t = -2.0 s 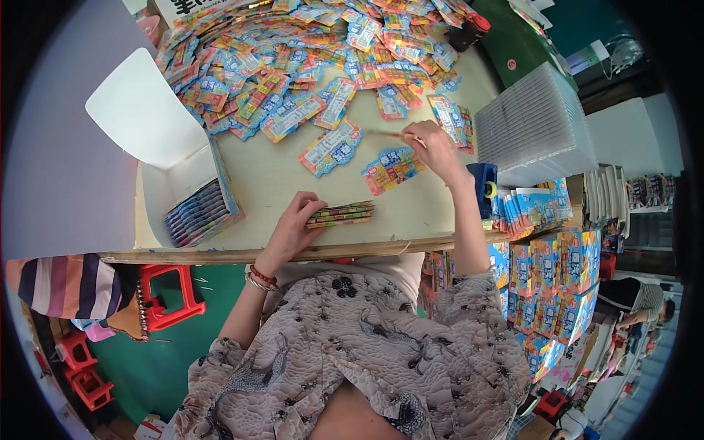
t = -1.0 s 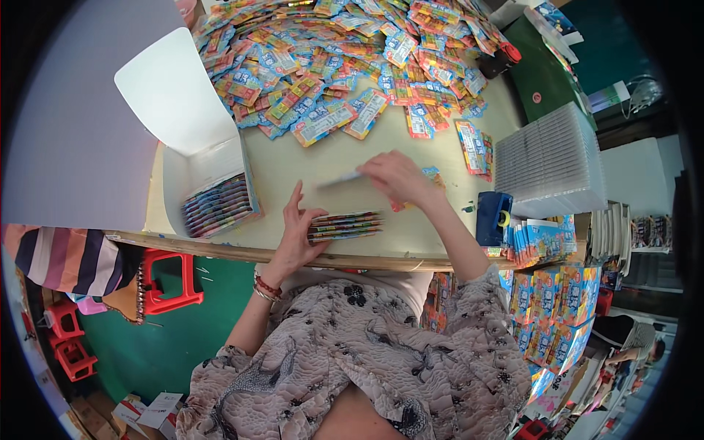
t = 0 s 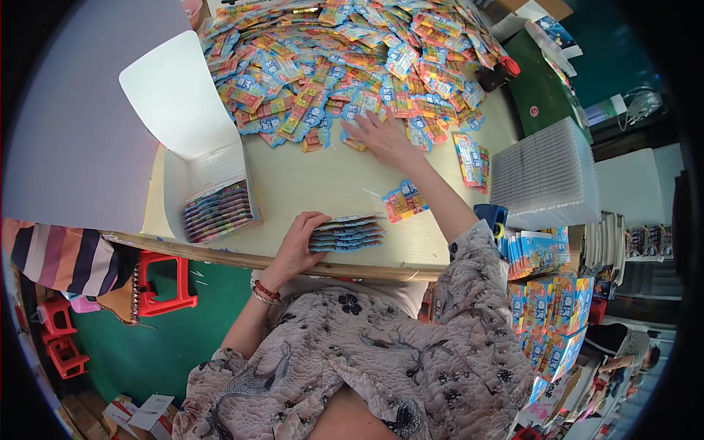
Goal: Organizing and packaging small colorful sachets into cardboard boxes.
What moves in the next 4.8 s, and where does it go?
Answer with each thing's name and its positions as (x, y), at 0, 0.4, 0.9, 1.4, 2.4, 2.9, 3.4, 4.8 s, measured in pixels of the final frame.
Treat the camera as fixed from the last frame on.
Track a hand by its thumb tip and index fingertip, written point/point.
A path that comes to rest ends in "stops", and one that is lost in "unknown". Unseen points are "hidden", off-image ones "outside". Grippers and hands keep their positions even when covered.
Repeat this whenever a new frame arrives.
stack of colorful sachets: (347, 234) (341, 228) (346, 227) (354, 215) (349, 229) (348, 230) (350, 219) (338, 231)
colorful candy sachet: (362, 124) (373, 129) (356, 207) hidden hidden hidden hidden hidden
colorful candy sachet: hidden hidden (441, 110) (439, 110) (421, 132) (405, 132) (350, 189) hidden
left hand: (326, 251)/(329, 218) (324, 246)/(327, 215) (333, 245)/(331, 198) (337, 236)/(339, 189) (335, 252)/(334, 211) (333, 252)/(333, 207) (338, 247)/(307, 184) (322, 259)/(308, 196)
right hand: (371, 136)/(348, 122) (381, 144)/(379, 125) (385, 220)/(362, 205) (424, 132)/(442, 126) (414, 143)/(407, 147) (418, 152)/(427, 121) (370, 186)/(363, 178) (379, 222)/(370, 196)

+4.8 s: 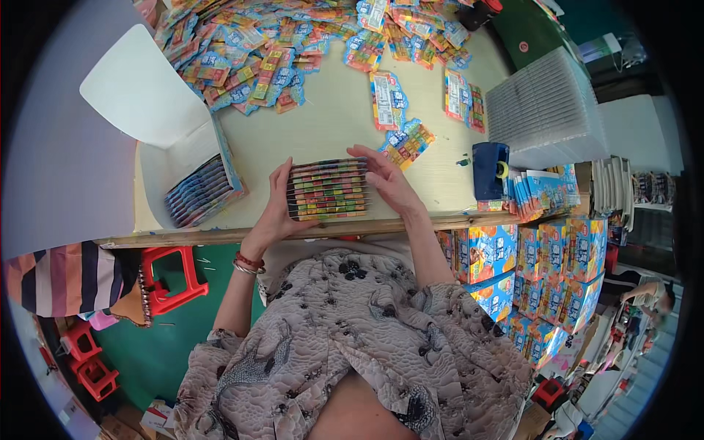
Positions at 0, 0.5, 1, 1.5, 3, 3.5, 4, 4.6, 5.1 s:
blue printed cardboard box with white-lined lid: (189, 173) (189, 173) (189, 173) (189, 173) (301, 147) stops
stack of colorful sachets: (327, 189) (330, 186) (329, 186) (170, 147) (305, 117) (309, 118) (305, 117) (313, 116) (307, 118)
left hand: (316, 222)/(289, 158) (317, 218)/(298, 161) (316, 218)/(297, 166) (176, 185)/(139, 144) (283, 144)/(286, 91) (271, 128)/(286, 90) (276, 151)/(277, 149) (293, 126)/(296, 115) (308, 134)/(311, 97)
right hand: (368, 172)/(356, 147) (364, 168)/(357, 147) (369, 164)/(356, 144) (192, 110)/(191, 94) (318, 143)/(309, 132) (318, 141)/(316, 138) (327, 156)/(325, 154) (326, 151)/(325, 150) (317, 142)/(321, 130)

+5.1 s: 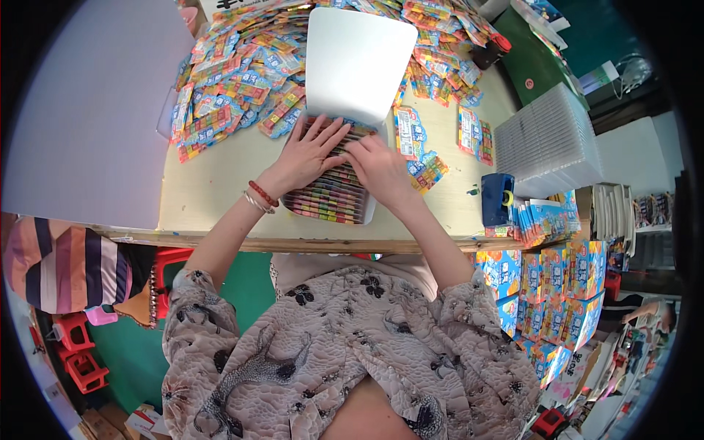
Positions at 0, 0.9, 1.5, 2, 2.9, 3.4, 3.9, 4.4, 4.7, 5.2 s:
blue printed cardboard box with white-lined lid: (333, 170) (325, 173) (323, 171) (324, 174) (325, 171) (344, 166) stops
left hand: (340, 158)/(345, 125) (284, 181)/(284, 151) (276, 174)/(274, 159) (282, 189)/(276, 169) (343, 218)/(349, 198) (311, 136)/(303, 117) (301, 129)/(313, 119) (312, 219)/(312, 176) (313, 218)/(311, 173) (310, 221)/(309, 188)
right hand: (348, 166)/(352, 155) (320, 127)/(317, 122) (303, 139)/(301, 131) (372, 176)/(372, 170) (355, 175)/(382, 154) (369, 118)/(368, 120) (384, 136)/(372, 126) (383, 225)/(377, 184) (384, 212)/(382, 172) (383, 213)/(380, 188)

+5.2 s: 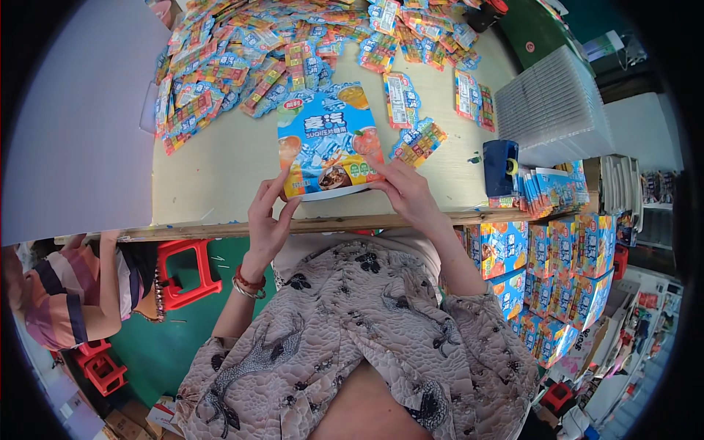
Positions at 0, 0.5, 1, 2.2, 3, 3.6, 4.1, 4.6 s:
piece of clear tape: hidden hidden hidden (511, 180) (485, 199) (339, 189) (342, 195) (338, 189)
left hand: (298, 201)/(292, 167) (299, 206)/(304, 186) (307, 207)/(312, 190) (324, 195)/(338, 180) (324, 196)/(336, 181) (331, 200)/(332, 182) (333, 201)/(342, 179) (333, 194)/(336, 180)
right hand: (375, 187)/(368, 160) (384, 187)/(367, 177) (367, 204)/(361, 186) (514, 183)/(510, 188) (485, 197)/(482, 198) (345, 192)/(342, 200) (346, 202)/(341, 204) (346, 202)/(335, 200)

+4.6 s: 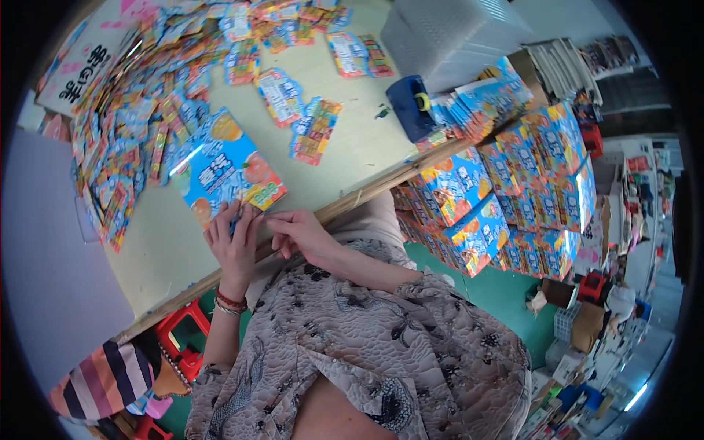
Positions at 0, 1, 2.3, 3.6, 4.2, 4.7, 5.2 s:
blue printed cardboard box with white-lined lid: (227, 170) (238, 188) (576, 215) hidden hidden hidden hidden
colorful candy sachet: (279, 97) (279, 97) (279, 97) (280, 101) (247, 149) stops
colorful candy sachet: (348, 54) (348, 54) (348, 54) (298, 73) (284, 93) stops
colorful candy sachet: (375, 56) (375, 56) (375, 56) (332, 72) (298, 69) stops
heap of colorful sachets: (160, 97) (160, 97) (160, 97) (160, 97) (160, 97) (207, 30) (203, 50)
left hand: (256, 220)/(250, 207) (240, 254)/(219, 227) (326, 230)/(335, 212) (269, 223)/(257, 198) (177, 57)/(173, 41) (176, 13)/(160, 20) (200, 28)/(173, 32)
right hand: (270, 221)/(261, 223) (302, 205)/(299, 150) (585, 267)/(578, 266) (294, 76)/(310, 53) outside outside (254, 12)/(268, 17)

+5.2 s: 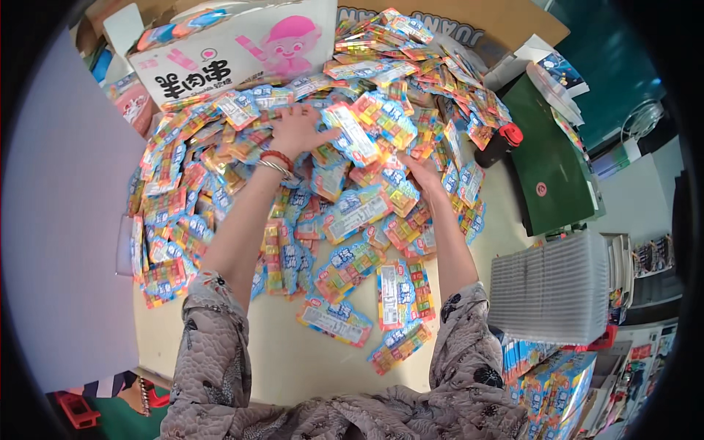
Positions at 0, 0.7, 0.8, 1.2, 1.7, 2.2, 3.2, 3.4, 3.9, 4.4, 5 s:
heap of colorful sachets: (336, 176) (289, 207) (294, 201) (271, 204) (276, 200) (287, 203) (269, 229) stops
clear plastic bag: hidden hidden hidden hidden (233, 99) (233, 99) (232, 106) (225, 104) (230, 107) (213, 87) (229, 97)
left hand: (342, 136)/(310, 109) (232, 142)/(229, 122) (202, 126)/(200, 114) (179, 110)/(175, 101) (216, 120)/(207, 113) (241, 162)/(230, 148) (178, 147)/(178, 135) (169, 128)/(170, 117) (179, 117)/(177, 113) (151, 91)/(147, 81) (173, 154)/(165, 133)
right hand: (402, 155)/(410, 167) (392, 166)/(403, 163) (348, 119)/(352, 112) (287, 74)/(300, 80) (293, 108)/(294, 104) (314, 156)/(306, 141) (314, 121)/(316, 111) (293, 108)/(295, 92) (270, 93)/(271, 88) (258, 55)/(256, 40) (349, 171)/(343, 163)

